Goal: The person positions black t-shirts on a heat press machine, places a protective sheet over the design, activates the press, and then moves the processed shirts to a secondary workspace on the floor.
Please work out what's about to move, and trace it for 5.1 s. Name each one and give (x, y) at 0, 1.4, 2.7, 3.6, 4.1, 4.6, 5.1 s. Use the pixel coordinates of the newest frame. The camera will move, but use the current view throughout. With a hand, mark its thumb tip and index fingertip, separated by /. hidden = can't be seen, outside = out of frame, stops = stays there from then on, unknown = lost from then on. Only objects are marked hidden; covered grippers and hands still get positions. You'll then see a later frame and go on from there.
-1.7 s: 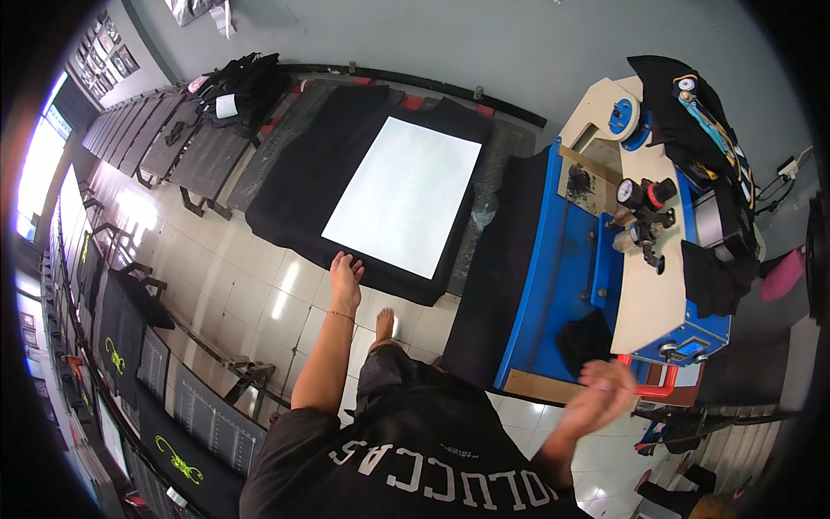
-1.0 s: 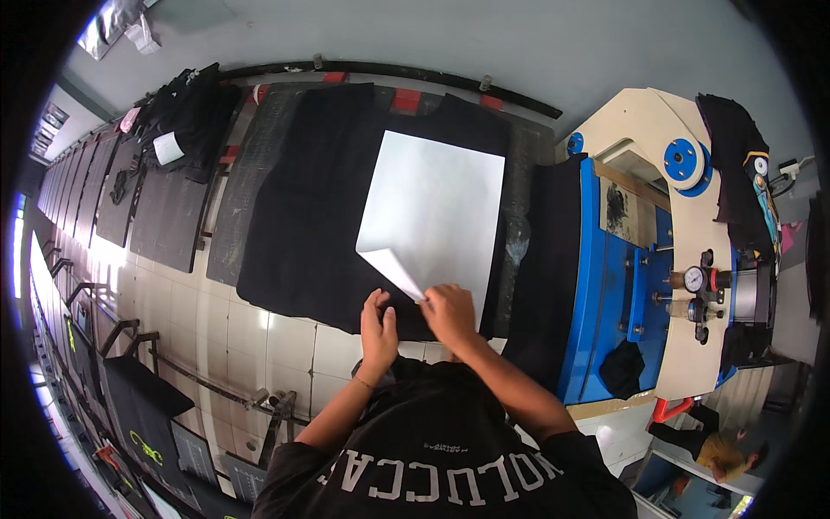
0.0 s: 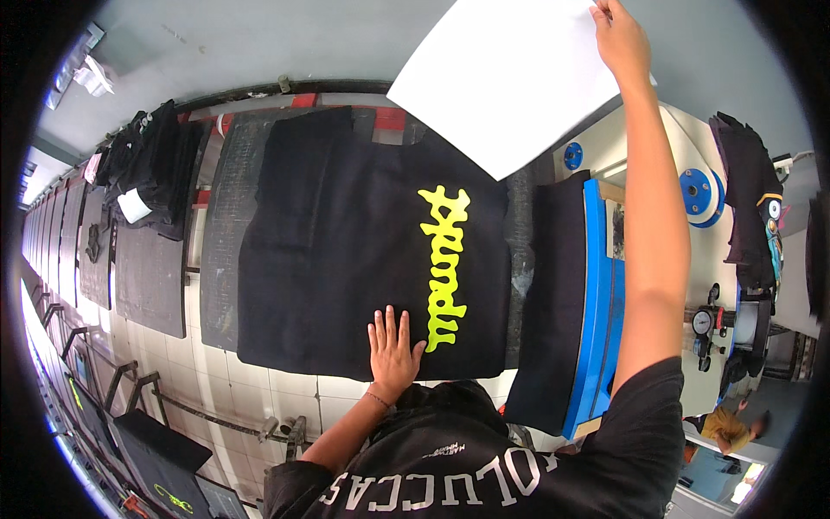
white protective sheet: (508, 71) outside outside stops
black t-shirt with neon lettering: (370, 247) (370, 247) (367, 275) (368, 275) (376, 299) (354, 257) (349, 257)
left hand: (420, 342)/(401, 314) outside (382, 368)/(397, 343) (396, 359)/(398, 351) (402, 390)/(402, 382) (257, 364)/(261, 348) (254, 373)/(259, 357)
right hand: (589, 11)/(596, 15) (629, 447)/(625, 434) (699, 391)/(685, 386) (694, 386)/(684, 384) stops

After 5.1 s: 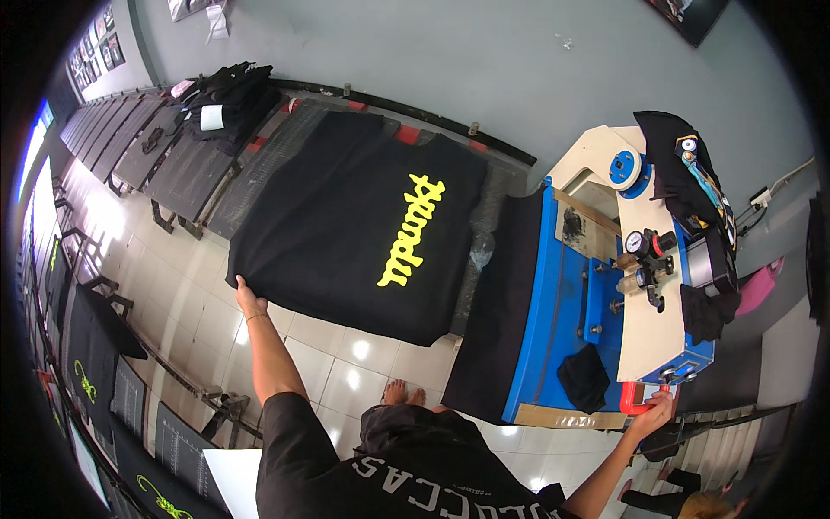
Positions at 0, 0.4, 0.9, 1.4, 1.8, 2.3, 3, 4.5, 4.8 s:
white protective sheet: hidden hidden hidden hidden hidden hidden (591, 335) (640, 338) (611, 251)
black t-shirt with neon lettering: (359, 224) (367, 232) (369, 230) (406, 226) stops
black t-shirt with neon lettering: (501, 308) (501, 308) (501, 308) (501, 308) (504, 309) (500, 301) (527, 320) (567, 322) (485, 225)
blue and cream heat press head with red handle: (622, 285) (622, 285) (622, 285) (622, 285) (624, 300) (627, 298) (666, 331) (693, 326) (693, 326)
left hand: (241, 271)/(251, 267) (385, 336)/(389, 328) (390, 342)/(392, 335) (426, 361)/(427, 367) (444, 382)/(444, 383) (442, 383)/(431, 383) (441, 383)/(444, 384) (446, 323)/(456, 297) (204, 90)/(234, 74)
right hand: (667, 400)/(654, 401) (669, 404)/(655, 404) (666, 405)/(653, 407) (659, 407)/(643, 405) (663, 407)/(647, 404) (661, 415)/(646, 408) (698, 400)/(685, 400) (674, 416)/(678, 393) (770, 276)/(764, 251)

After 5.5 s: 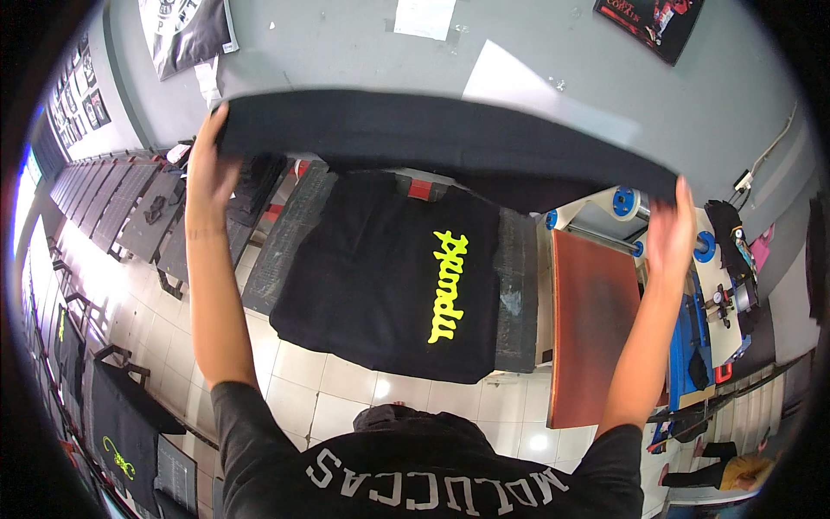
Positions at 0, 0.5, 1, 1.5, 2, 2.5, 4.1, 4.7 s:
white protective sheet: (532, 91) (446, 281) (441, 295) (361, 292) stops
black t-shirt with neon lettering: (441, 136) (379, 278) (374, 287) (293, 271) stops
black t-shirt with neon lettering: (601, 518) (601, 518) (601, 518) (601, 518) (601, 518) outside outside outside
left hand: (219, 112)/(232, 106) (268, 322)/(275, 321) (270, 342)/(276, 345) (259, 335)/(258, 334) (501, 353)/(504, 351) outside outside outside
right hand: (682, 184)/(673, 175) (502, 380)/(498, 387) (481, 404)/(481, 413) (460, 405)/(460, 406) (555, 493)/(554, 493) outside outside outside

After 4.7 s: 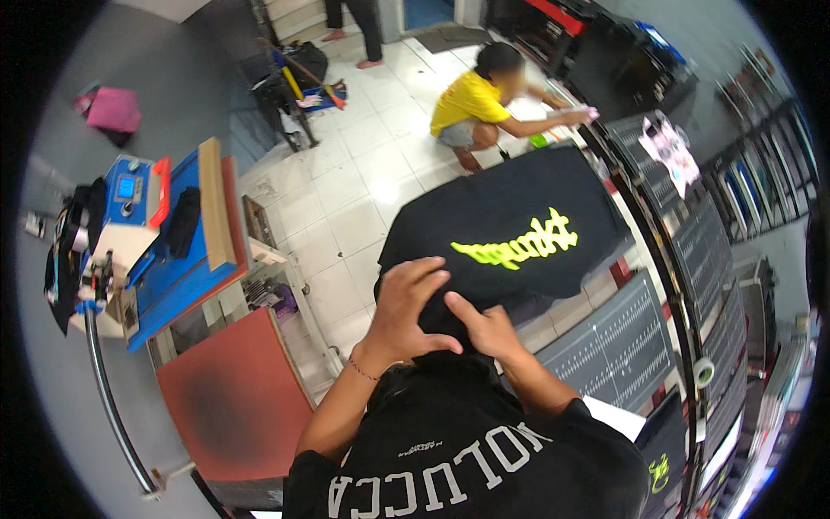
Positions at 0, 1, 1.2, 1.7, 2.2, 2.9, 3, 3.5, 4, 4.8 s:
white protective sheet: (616, 419) (616, 419) (616, 419) (616, 419) (616, 419) (616, 419) (616, 419) (533, 500) (282, 430) (260, 438)
black t-shirt with neon lettering: (499, 234) (233, 505) outside (261, 506) (284, 488) (300, 492) stops
blue and cream heat press head with red handle: (136, 259) (136, 259) (136, 259) (136, 259) (136, 259) (136, 259) (136, 259) (136, 259) (136, 259) (149, 305)
right hand: (451, 295)/(443, 287) (56, 361)/(61, 353) unknown

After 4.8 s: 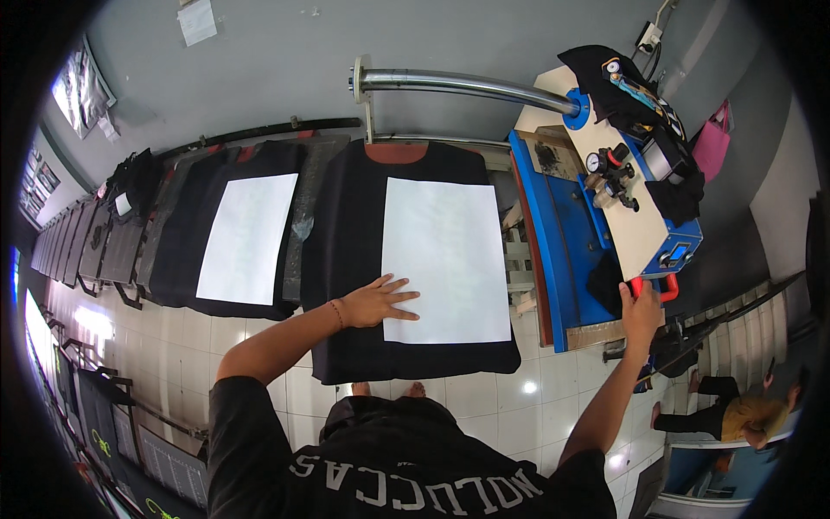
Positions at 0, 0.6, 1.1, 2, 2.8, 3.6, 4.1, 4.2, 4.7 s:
white protective sheet: (445, 259) (498, 256) hidden hidden hidden hidden hidden hidden hidden
white protective sheet: (246, 239) (246, 239) (246, 239) (246, 239) (391, 228) (430, 128) (424, 85) (415, 120) (352, 359)
left hand: (380, 309)/(420, 319) (470, 349)/(490, 313) (535, 347)/(535, 306) (342, 303)/(331, 303) (363, 291)/(342, 275) (399, 261)/(386, 234) (404, 237)/(387, 216) (383, 210)/(380, 197) (282, 430)/(283, 424)
right hand: (624, 286)/(641, 286) (630, 288)/(646, 280) (676, 286)/(688, 266) (673, 284)/(683, 266) (384, 286)/(387, 281) (468, 70)/(472, 72) (427, 98)/(430, 95) (401, 173)/(406, 169) (437, 362)/(431, 348)

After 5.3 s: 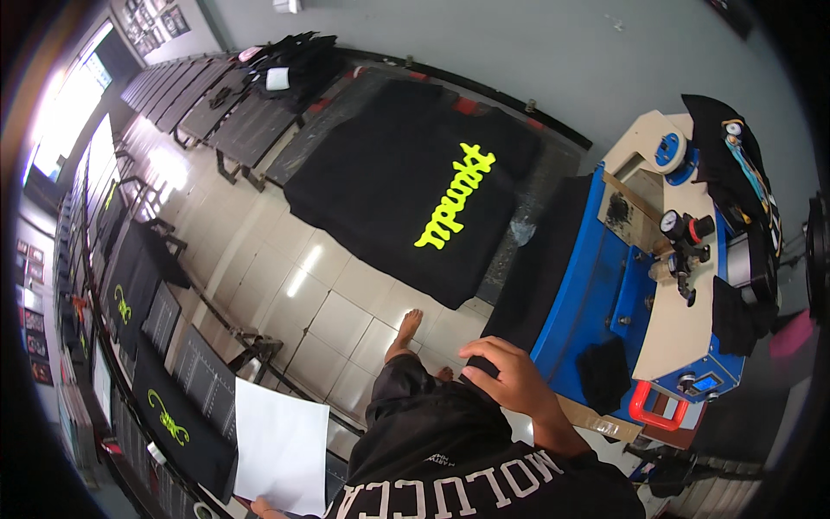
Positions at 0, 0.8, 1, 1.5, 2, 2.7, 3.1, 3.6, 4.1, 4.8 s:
white protective sheet: (281, 448) hidden hidden hidden hidden (244, 401) stops
left hand: (253, 482)/(248, 484) (521, 149)/(527, 140) (526, 149)/(528, 146) (532, 147)/(535, 144) (520, 239)/(513, 208) (455, 281)/(438, 252) (472, 264)/(460, 235) (488, 257)/(476, 229) (426, 237)/(412, 212) (418, 228)/(413, 210)
right hand: (470, 370)/(468, 355) (673, 464)/(673, 457) (668, 466)/(673, 462) (658, 465)/(672, 454) (672, 450)/(677, 441) (676, 420)/(658, 421) (680, 417)/(663, 415) stops

